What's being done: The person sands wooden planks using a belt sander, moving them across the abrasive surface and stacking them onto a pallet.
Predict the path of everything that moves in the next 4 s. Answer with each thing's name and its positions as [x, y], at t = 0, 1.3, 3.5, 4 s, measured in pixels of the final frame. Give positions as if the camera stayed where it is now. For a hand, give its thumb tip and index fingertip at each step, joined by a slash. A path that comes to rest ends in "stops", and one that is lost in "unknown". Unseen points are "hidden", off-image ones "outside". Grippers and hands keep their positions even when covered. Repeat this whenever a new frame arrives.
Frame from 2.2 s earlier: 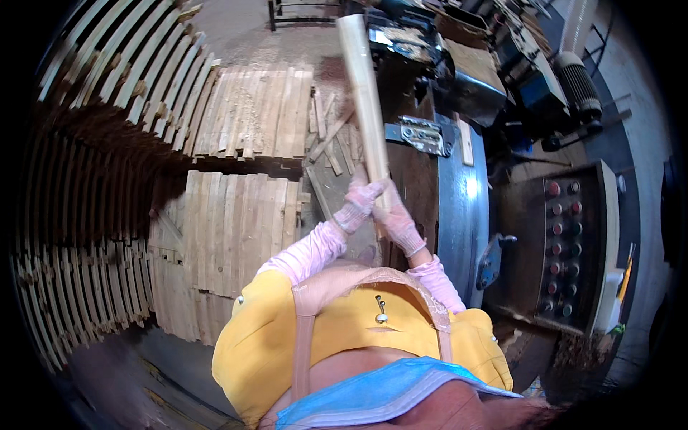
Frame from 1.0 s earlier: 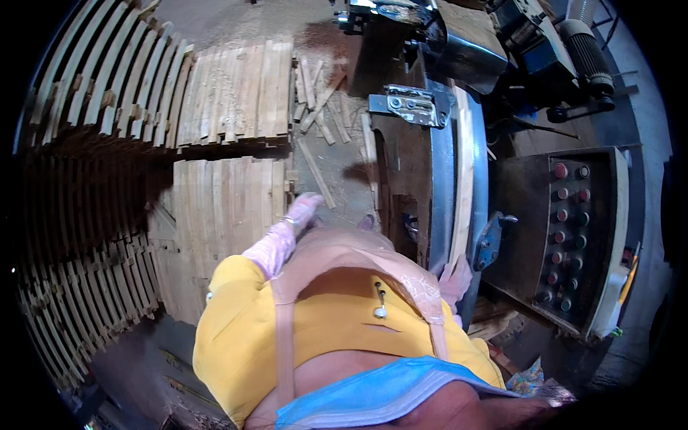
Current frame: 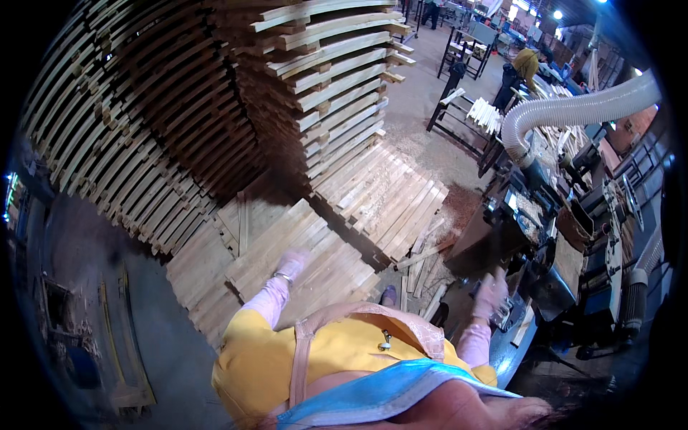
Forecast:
left hand: [307, 253]/[305, 254] [285, 19]/outside unknown
right hand: [491, 276]/[496, 268] [372, 85]/[380, 83] outside outside

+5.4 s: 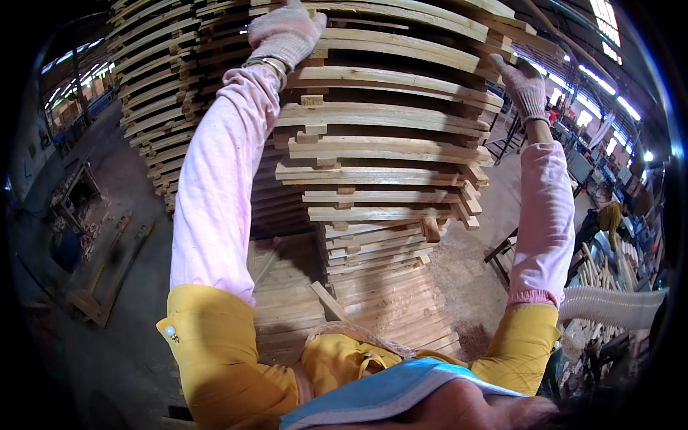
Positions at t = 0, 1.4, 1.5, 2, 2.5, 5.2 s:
left hand: [316, 15]/outside [322, 19]/outside outside unknown
right hand: [492, 60]/[498, 58] outside unknown

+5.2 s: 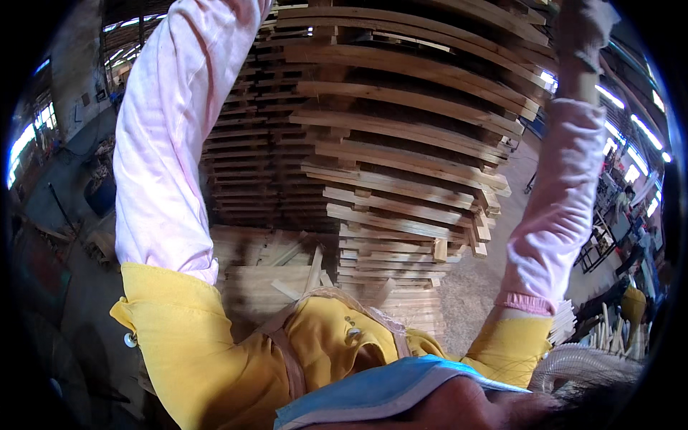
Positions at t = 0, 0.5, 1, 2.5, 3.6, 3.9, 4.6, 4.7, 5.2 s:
layered stack of wooden planks: [430, 13] outside [562, 3] [301, 329] [291, 333] stops
curved wooden plank: hidden hidden hidden [273, 339] [248, 338] [275, 358] outside outside outside
curved wooden plank: hidden hidden hidden [284, 329] [267, 332] [289, 351] outside outside outside
left hand: outside outside outside [218, 344]/[217, 349] [243, 340]/[260, 334] [248, 351]/[270, 345] outside outside [265, 368]/[284, 370]

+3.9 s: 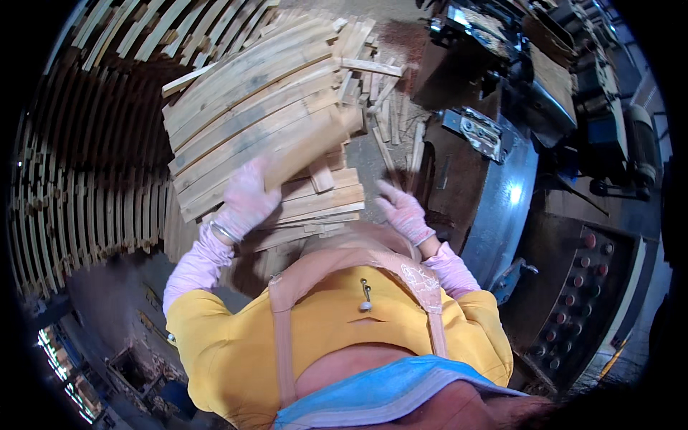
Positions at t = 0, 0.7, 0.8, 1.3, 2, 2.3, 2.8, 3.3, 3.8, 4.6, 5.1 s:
curved wooden plank: [292, 159] [486, 239] [501, 205] [501, 205] hidden hidden hidden hidden hidden hidden hidden
curved wooden plank: [288, 145] [496, 240] [521, 210] [519, 185] [525, 172] [536, 161] hidden hidden hidden hidden hidden
curved wooden plank: hidden hidden hidden [263, 160] [366, 35] [484, 83] [526, 182] [503, 217] [516, 189] hidden hidden
curved wooden plank: hidden hidden hidden hidden hidden [253, 156] [253, 156] [255, 158] [268, 130] [498, 239] [539, 157]
left hand: [276, 185]/[269, 151] [444, 199]/[439, 183] [422, 192]/[416, 174] [302, 170]/[305, 138] [348, 99]/[330, 58] [497, 136]/[491, 119] [415, 184]/[408, 169] [300, 155]/[299, 122] [282, 126]/[277, 91] [445, 191]/[444, 170] [340, 137]/[341, 104]
right hand: [375, 202]/[377, 182] [460, 291]/[482, 290] [464, 280]/[483, 274] [484, 240]/[502, 235] [504, 188]/[515, 184] [447, 202]/[477, 179] [487, 231]/[505, 232] [474, 255]/[488, 252] [430, 164]/[445, 149] [458, 287]/[475, 286] [498, 209]/[517, 208]

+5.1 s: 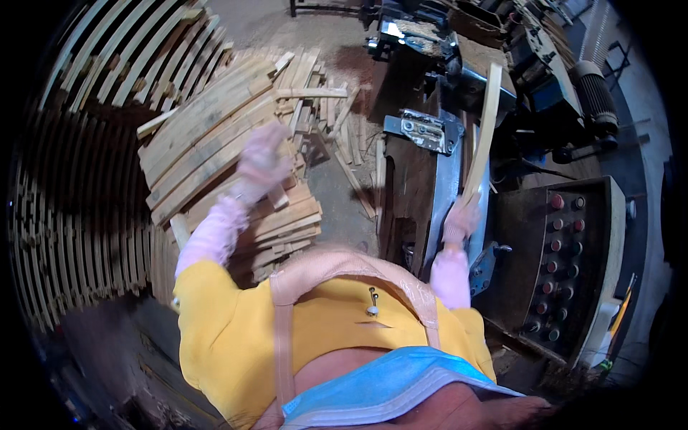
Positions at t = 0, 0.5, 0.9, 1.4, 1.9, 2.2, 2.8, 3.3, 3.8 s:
curved wooden plank: [484, 138] [467, 184] [470, 148] hidden hidden hidden hidden hidden hidden
curved wooden plank: [210, 172] [216, 158] [285, 57] [457, 208] [490, 126] [462, 201] [473, 157] hidden hidden
curved wooden plank: hidden hidden hidden [205, 156] [205, 156] [205, 152] [275, 46] [458, 188] [496, 129]
left hand: [286, 158]/[282, 129] [210, 182]/[201, 150] [292, 97]/[278, 80] [397, 174]/[392, 154] [328, 133]/[322, 103] [222, 165]/[210, 135] [259, 108]/[248, 95] [437, 189]/[435, 176] [293, 102]/[284, 88]
right hand: [458, 200]/[477, 195] [451, 241]/[462, 235] [447, 169]/[456, 164] [431, 274]/[450, 267] [464, 183]/[479, 179] [440, 275]/[461, 269] [455, 182]/[468, 173] [427, 262]/[450, 247] [462, 186]/[483, 180]

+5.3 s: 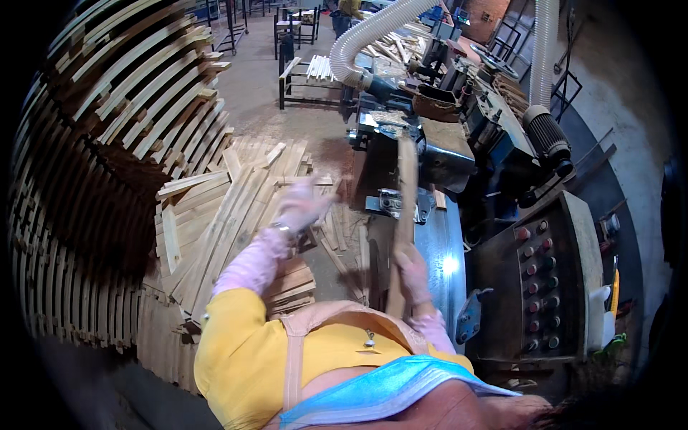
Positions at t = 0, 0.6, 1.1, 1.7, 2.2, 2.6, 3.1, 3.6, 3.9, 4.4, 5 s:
curved wooden plank: [404, 220] [440, 205] [438, 192] hidden hidden hidden hidden hidden hidden hidden hidden
curved wooden plank: hidden [215, 205] [358, 171] [461, 199] [442, 273] [445, 234] [443, 211] hidden hidden hidden hidden
curved wooden plank: hidden hidden hidden hidden [242, 223] [250, 221] [272, 189] [440, 245] [443, 245] [438, 211] hidden
curved wooden plank: hidden hidden hidden hidden [244, 236] [252, 229] [255, 222] [361, 211] [333, 213] [369, 204] [442, 217]
curved wooden plank: hidden hidden hidden hidden hidden hidden hidden [243, 239] [243, 239] [243, 239] [251, 208]
left hand: [340, 191]/[326, 179] [222, 214]/[203, 212] [360, 171]/[363, 170] [387, 242]/[380, 233] [242, 271]/[211, 243] [243, 280]/[223, 245] [269, 218]/[254, 191] [370, 230]/[371, 223] [343, 229]/[340, 222] [362, 220]/[354, 204] [239, 245]/[226, 233]
right hand: [397, 252]/[394, 244] [430, 217]/[433, 213] [361, 267]/[387, 237] [444, 249]/[462, 240] [429, 336]/[446, 325] [435, 283]/[446, 272] [381, 238]/[384, 226] [433, 314]/[442, 303] [438, 297]/[445, 288] [374, 250]/[368, 243] [443, 242]/[447, 236]

